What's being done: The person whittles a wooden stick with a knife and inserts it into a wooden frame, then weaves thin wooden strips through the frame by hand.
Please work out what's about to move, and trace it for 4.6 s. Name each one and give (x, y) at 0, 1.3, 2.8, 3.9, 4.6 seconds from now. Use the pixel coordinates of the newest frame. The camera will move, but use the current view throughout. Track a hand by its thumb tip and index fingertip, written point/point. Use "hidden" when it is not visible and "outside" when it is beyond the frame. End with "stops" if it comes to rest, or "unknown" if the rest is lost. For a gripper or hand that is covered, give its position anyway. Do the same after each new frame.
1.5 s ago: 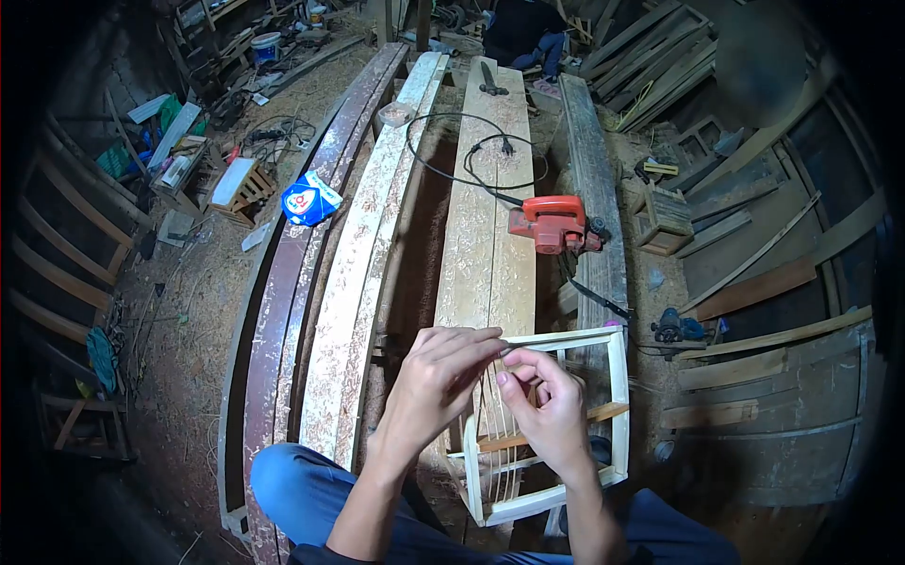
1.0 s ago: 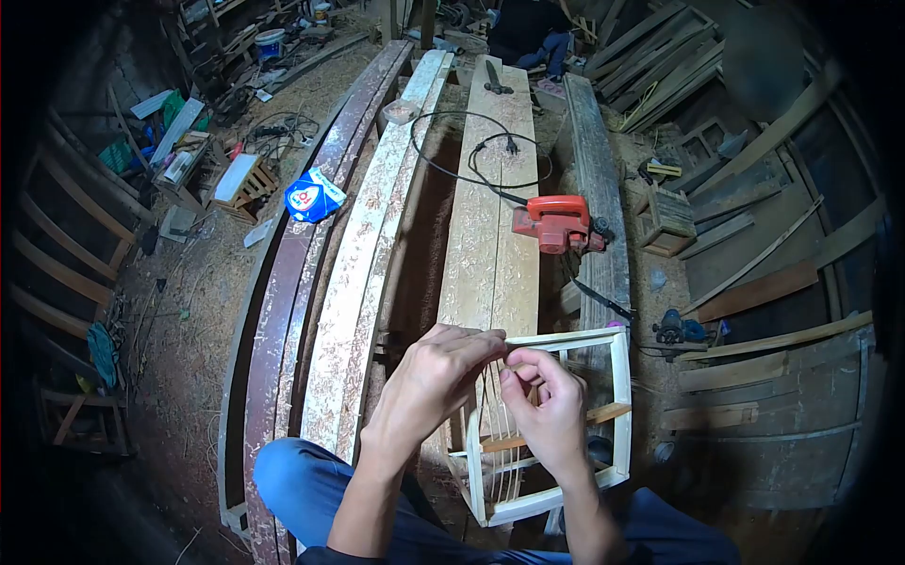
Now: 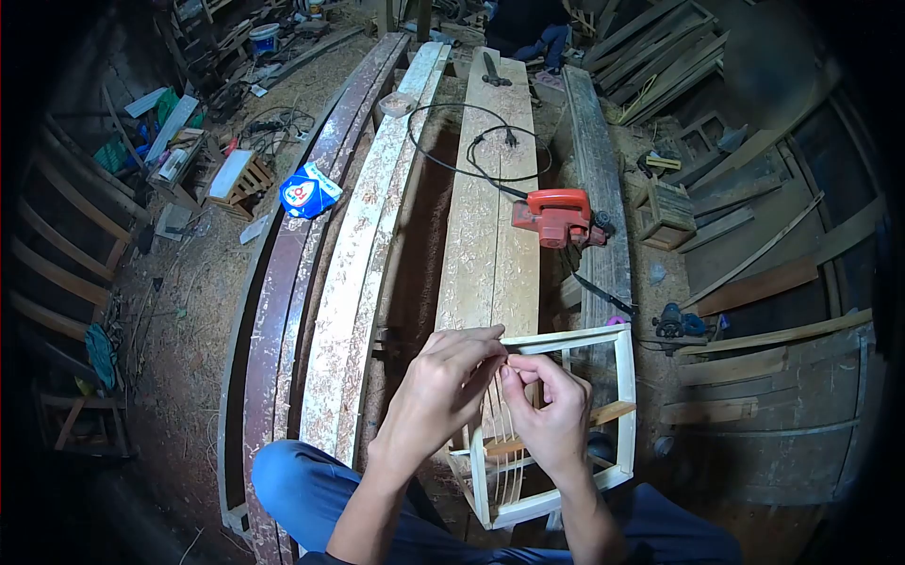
left hand: (492, 367)/(497, 348) (478, 358)/(470, 325) (482, 360)/(474, 330) stops
right hand: (506, 369)/(512, 356) (514, 372)/(524, 370) (520, 372)/(527, 370) (514, 376)/(518, 382) (511, 378)/(515, 384)

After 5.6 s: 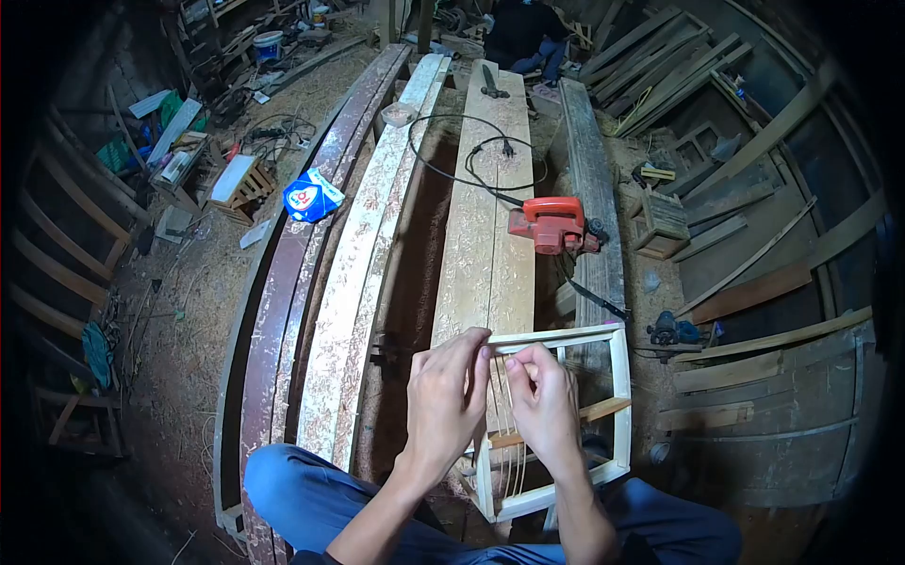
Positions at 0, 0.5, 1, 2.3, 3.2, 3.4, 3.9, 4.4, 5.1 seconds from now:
wooden cage frame: (547, 421) (543, 417) (545, 420) (557, 419) (556, 354) (548, 350) (548, 333) (545, 325) (545, 324)
thin wooden strip: (518, 428) (515, 426) (517, 429) (520, 428) (505, 341) (505, 341) (500, 332) stops
left hand: (483, 351)/(481, 331) (478, 346)/(476, 326) (481, 347)/(477, 328) (477, 365)/(481, 315) (480, 372)/(490, 333) (476, 375)/(479, 328) (487, 370)/(476, 306) (488, 359)/(466, 293) unknown
right hand: (511, 355)/(516, 363) (509, 374)/(511, 376) (511, 367)/(514, 371) (515, 369)/(521, 366) (548, 360)/(545, 343) (540, 355)/(538, 336) (508, 377)/(514, 370) (496, 370)/(501, 369) (493, 374)/(500, 374)

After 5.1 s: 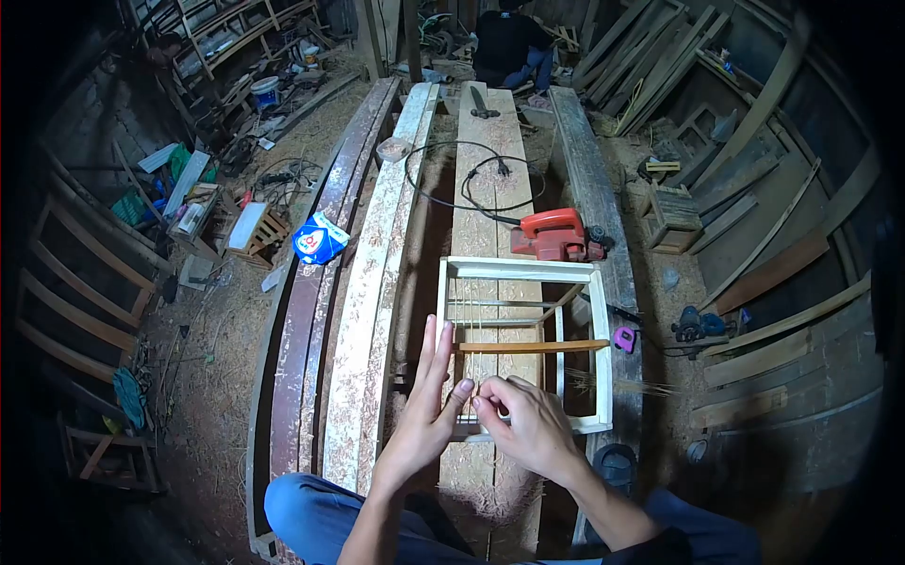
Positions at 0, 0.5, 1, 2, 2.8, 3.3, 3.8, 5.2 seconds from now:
wooden cage frame: (523, 342) (524, 339) (524, 338) (522, 338) (522, 337) (517, 339) (507, 352) (507, 352)
right hand: (479, 396)/(488, 396) (480, 389)/(487, 388) (481, 391)/(487, 384) (480, 377)/(489, 373) (480, 386)/(485, 375) (578, 412)/(575, 383) (670, 389)/(666, 356) (629, 389)/(623, 373)

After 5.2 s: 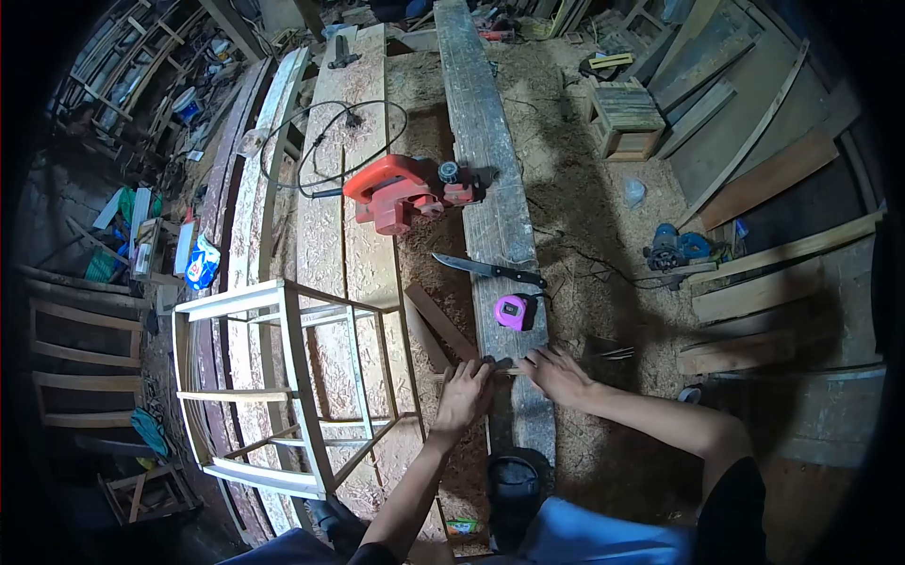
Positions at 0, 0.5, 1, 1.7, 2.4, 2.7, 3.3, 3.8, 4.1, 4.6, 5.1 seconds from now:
black-handled knife: (489, 270) (489, 270) (479, 268) (456, 198) (97, 463) (156, 475) (237, 449) (242, 448) (246, 448) (227, 450) (127, 468)
bundle of thin wooden strips: (520, 370) (511, 360) (520, 328) (528, 368) (156, 479) (183, 453) (249, 428) (246, 422) (240, 426) (241, 443) (241, 443)
thin wooden strip: hidden hidden hidden hidden hidden hidden hidden hidden hidden (220, 446) (128, 457)
left hand: (488, 384)/(490, 361) (466, 399)/(468, 360) (448, 378)/(453, 340) (462, 408)/(467, 372) (158, 512)/(144, 495) (197, 492)/(182, 477) (253, 460)/(245, 451) (252, 458)/(249, 455) (244, 457)/(243, 454) (220, 457)/(222, 454) (150, 491)/(154, 480)
right hand: (533, 376)/(520, 356) (517, 345)/(513, 323) (508, 280)/(498, 262) (526, 262)/(513, 176) (120, 478)/(83, 465) (173, 489)/(152, 468) (251, 460)/(243, 441) unknown

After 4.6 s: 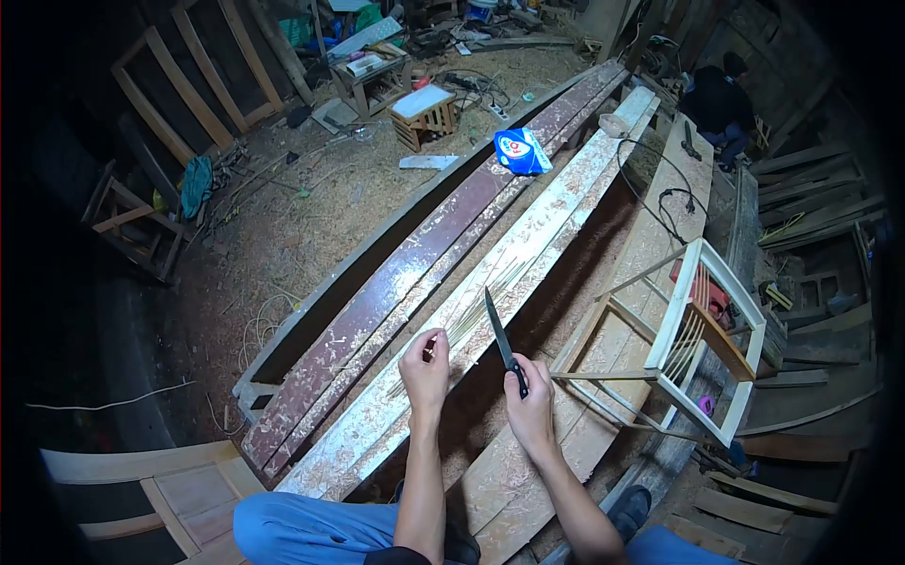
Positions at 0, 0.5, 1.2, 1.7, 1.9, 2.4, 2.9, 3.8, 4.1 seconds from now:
black-handled knife: (503, 343) (682, 310) (786, 364) (776, 360) (777, 357) (742, 358) (763, 354) (761, 354) (761, 363)
thin wooden strip: (455, 322) (626, 278) (795, 350) (767, 349) (749, 343) (705, 353) (707, 340) (742, 338) (705, 295)
left hand: (439, 332)/(437, 329) (615, 357)/(620, 345) (774, 422)/(767, 410) (761, 394)/(756, 388) (747, 374)/(740, 370) (702, 398)/(702, 385) (698, 381)/(698, 367) (737, 392)/(733, 380) (692, 352)/(680, 345)
right hand: (509, 372)/(514, 353) (666, 373)/(717, 322) (775, 406)/(788, 381) (770, 397)/(785, 359) (768, 396)/(787, 352) (738, 394)/(762, 358) (754, 391)/(771, 360) (740, 387)/(757, 365) (738, 394)/(755, 369)

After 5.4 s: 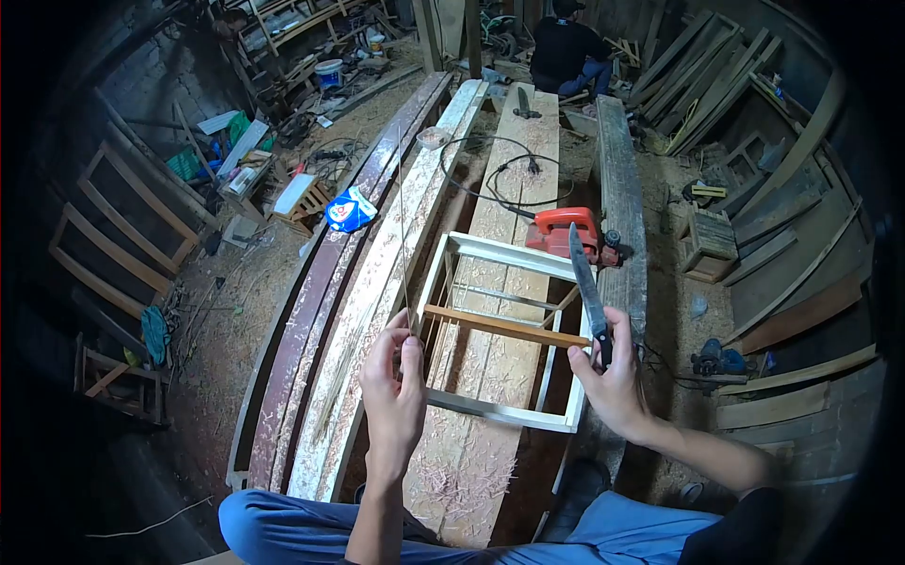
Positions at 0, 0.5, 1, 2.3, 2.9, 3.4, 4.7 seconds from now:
black-handled knife: (593, 304) (513, 283) (334, 346) (344, 371) stops
thin wooden strip: (404, 240) (423, 225) (262, 339) (312, 319) (538, 260) (549, 322) (465, 345)
left hand: (409, 332)/(414, 332) (402, 329)/(403, 325) (272, 384)/(282, 386) (305, 367)/(315, 359) (531, 416)/(531, 404) (557, 444)/(545, 440) (457, 365)/(460, 350)
right hand: (570, 349)/(598, 308) (522, 348)/(523, 286) (316, 378)/(324, 353) (301, 356)/(303, 350) (528, 342)/(541, 298) (547, 343)/(540, 333) (468, 422)/(480, 362)

